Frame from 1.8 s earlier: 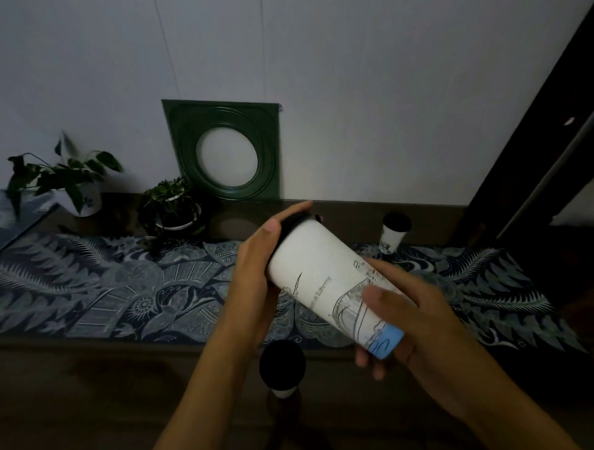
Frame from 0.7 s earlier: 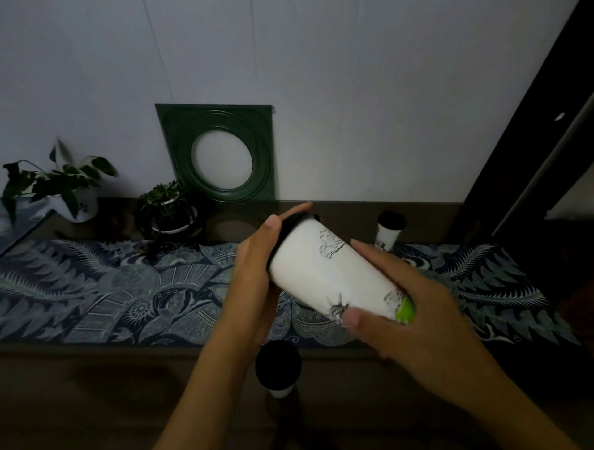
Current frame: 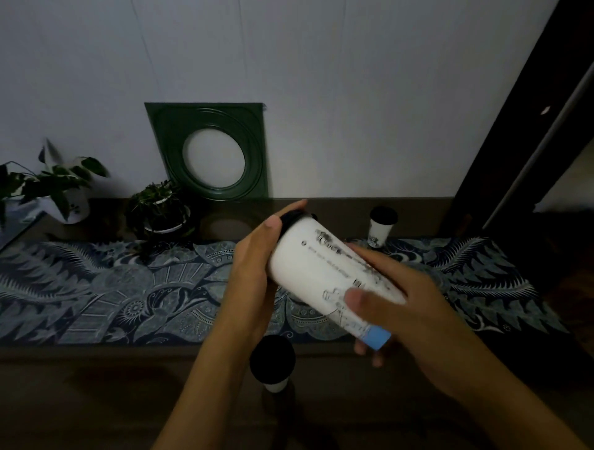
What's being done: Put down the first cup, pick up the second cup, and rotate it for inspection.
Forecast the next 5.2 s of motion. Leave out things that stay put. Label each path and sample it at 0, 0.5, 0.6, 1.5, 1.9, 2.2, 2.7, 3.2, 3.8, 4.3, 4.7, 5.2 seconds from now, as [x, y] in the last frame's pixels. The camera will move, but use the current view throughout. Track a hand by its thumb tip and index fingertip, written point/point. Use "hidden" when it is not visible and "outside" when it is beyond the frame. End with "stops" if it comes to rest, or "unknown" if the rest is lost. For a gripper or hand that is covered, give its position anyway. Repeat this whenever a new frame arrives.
white printed paper cup with black lid: [331, 276] [330, 277] [335, 278] [324, 280] [318, 274] [319, 274] [310, 265] [302, 267] [307, 260] [318, 264] [355, 235] [370, 215]
left hand: [274, 221]/[301, 209] [280, 219]/[305, 209] [281, 218]/[305, 204] [270, 219]/[296, 204] [268, 216]/[295, 210] [263, 217]/[292, 204] [259, 208]/[291, 203] [256, 206]/[289, 208] [258, 204]/[288, 209] [266, 208]/[300, 209] [302, 227]/[343, 237] [303, 224]/[343, 216]
right hand: [341, 292]/[342, 243] [331, 337]/[338, 247] [340, 315]/[347, 243] [344, 283]/[323, 263] [316, 323]/[323, 241] [328, 283]/[328, 243] [304, 314]/[315, 237] [298, 327]/[308, 236] [299, 318]/[301, 246] [323, 285]/[326, 226] [369, 231]/[377, 178] [360, 169]/[400, 150]

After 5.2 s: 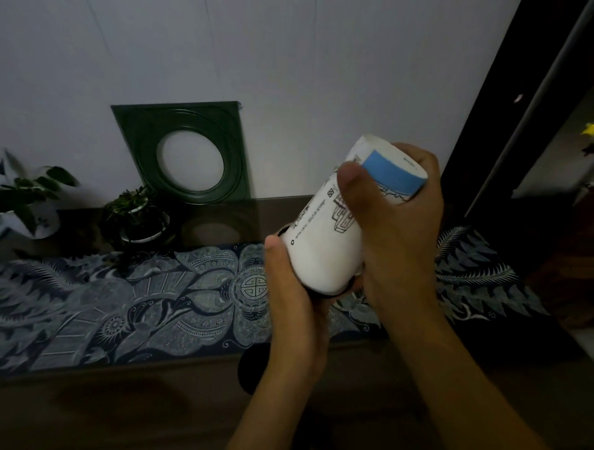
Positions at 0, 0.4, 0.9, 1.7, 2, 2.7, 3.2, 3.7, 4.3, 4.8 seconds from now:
white printed paper cup with black lid: [349, 221] [349, 210] [357, 215] [350, 210] [347, 215] [355, 208] [360, 208] [357, 206] [361, 210] [358, 220]
left hand: [279, 234]/[321, 222] [290, 225]/[347, 224] [302, 217]/[357, 228] [279, 218]/[321, 216] [286, 220]/[352, 243] [287, 215]/[346, 226] [294, 216]/[362, 232] [295, 215]/[358, 227] [294, 216]/[357, 222] [350, 256]/[314, 223]
right hand: [333, 175]/[376, 151] [328, 170]/[352, 153] [353, 182]/[347, 144] [329, 177]/[362, 151] [339, 194]/[341, 148] [345, 179]/[352, 144] [357, 178]/[352, 149] [359, 184]/[355, 143] [357, 186]/[357, 147] [360, 189]/[383, 159]

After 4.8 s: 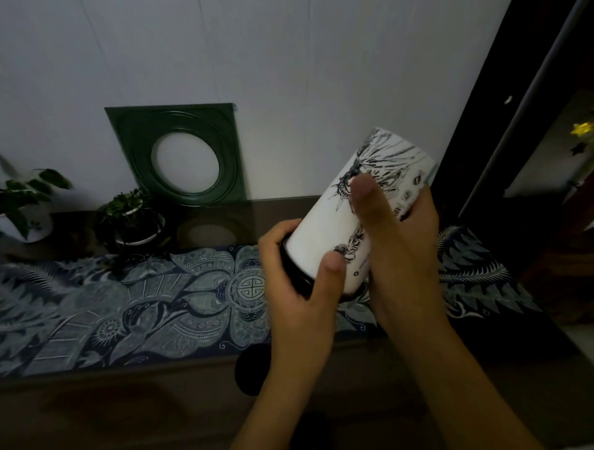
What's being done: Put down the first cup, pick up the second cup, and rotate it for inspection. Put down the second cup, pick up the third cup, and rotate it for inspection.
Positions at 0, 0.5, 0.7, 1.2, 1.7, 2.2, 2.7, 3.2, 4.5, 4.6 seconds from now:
white printed paper cup with black lid: [353, 218] [334, 249] [353, 277] [357, 360] [342, 362] stops
white printed paper cup with black lid: hidden hidden hidden [361, 221] [361, 221] [361, 221] [361, 221] [361, 221] [401, 208] [423, 206]
left hand: [344, 252]/[309, 221] [297, 263]/[320, 255] [312, 294]/[332, 279] [334, 357]/[342, 356] [327, 356]/[335, 360] [332, 335]/[309, 324] [387, 256]/[356, 231] [379, 220]/[364, 201] [386, 183]/[385, 185] [397, 180]/[402, 180]
right hand: [353, 185]/[376, 157] [327, 317]/[356, 237] [362, 326]/[377, 264] [379, 344]/[363, 356] [362, 341]/[352, 353] [370, 330]/[374, 319] [415, 264]/[432, 232] [388, 235]/[402, 218] [405, 236]/[399, 198] [430, 235]/[422, 188]

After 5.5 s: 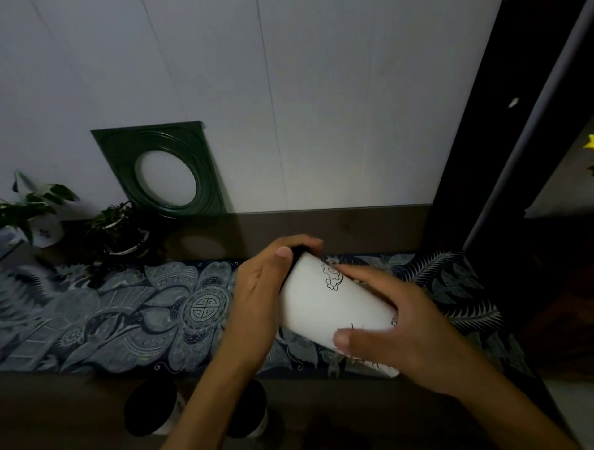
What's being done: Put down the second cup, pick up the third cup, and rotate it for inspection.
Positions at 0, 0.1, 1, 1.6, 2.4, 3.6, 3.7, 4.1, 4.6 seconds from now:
white printed paper cup with black lid: [334, 308] [333, 313] [329, 324] [328, 342] [318, 355] [349, 323] [352, 331] [366, 335] [362, 322]
left hand: [284, 247]/[318, 243] [286, 249]/[317, 238] [278, 250]/[311, 242] [282, 259]/[315, 247] [264, 268]/[302, 259] [299, 259]/[320, 242] [309, 262]/[325, 240] [316, 260]/[339, 243] [315, 253]/[336, 236]
right hand: [335, 345]/[328, 270] [338, 338]/[325, 276] [337, 337]/[324, 305] [337, 366]/[332, 305] [337, 376]/[328, 317] [342, 394]/[363, 290] [340, 404]/[365, 292] [368, 380]/[365, 310] [354, 386]/[369, 285]

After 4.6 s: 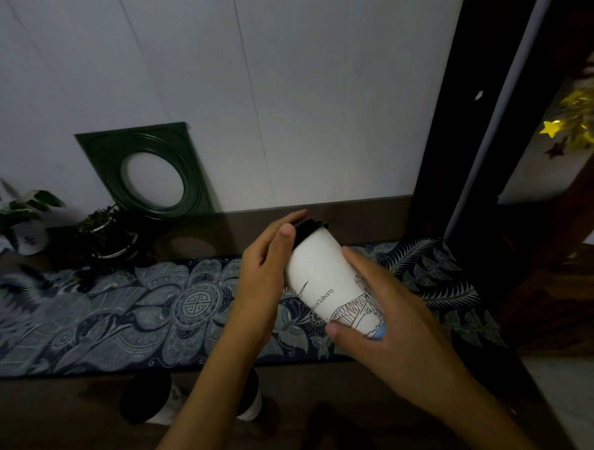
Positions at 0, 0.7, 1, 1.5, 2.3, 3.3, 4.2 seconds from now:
white printed paper cup with black lid: [333, 281] [333, 281] [331, 283] [333, 285] [332, 279] [322, 279] [307, 283]
left hand: [291, 224]/[311, 212] [282, 220]/[311, 212] [283, 223]/[311, 220] [283, 222]/[311, 219] [284, 220]/[311, 218] [277, 221]/[301, 227] [263, 223]/[291, 214]
right hand: [327, 334]/[340, 251] [355, 303]/[344, 250] [336, 313]/[341, 251] [358, 284]/[331, 276] [330, 344]/[337, 249] [324, 314]/[337, 255] [333, 304]/[317, 280]

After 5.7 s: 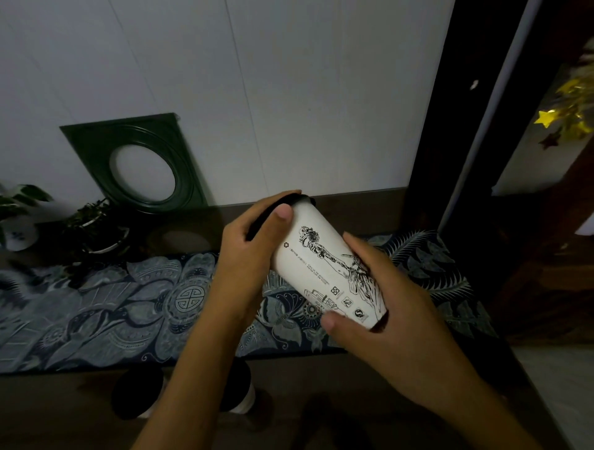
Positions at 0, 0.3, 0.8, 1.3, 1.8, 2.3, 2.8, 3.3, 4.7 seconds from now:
white printed paper cup with black lid: [322, 261] [323, 263] [325, 264] [327, 264] [353, 259] [365, 237] [371, 234] [368, 237] [363, 256]
left hand: [288, 210]/[301, 195] [294, 212]/[302, 193] [297, 218]/[306, 193] [301, 220]/[308, 195] [307, 234]/[329, 238] [310, 240]/[331, 233] [311, 237]/[344, 237] [312, 246]/[365, 245] [311, 256]/[356, 262]
right hand: [322, 329]/[342, 235] [365, 277]/[327, 272] [354, 280]/[336, 263] [340, 298]/[339, 245] [366, 257]/[385, 204] [378, 183]/[403, 149] [378, 195]/[389, 157] [358, 215]/[372, 167] [356, 227]/[384, 181]

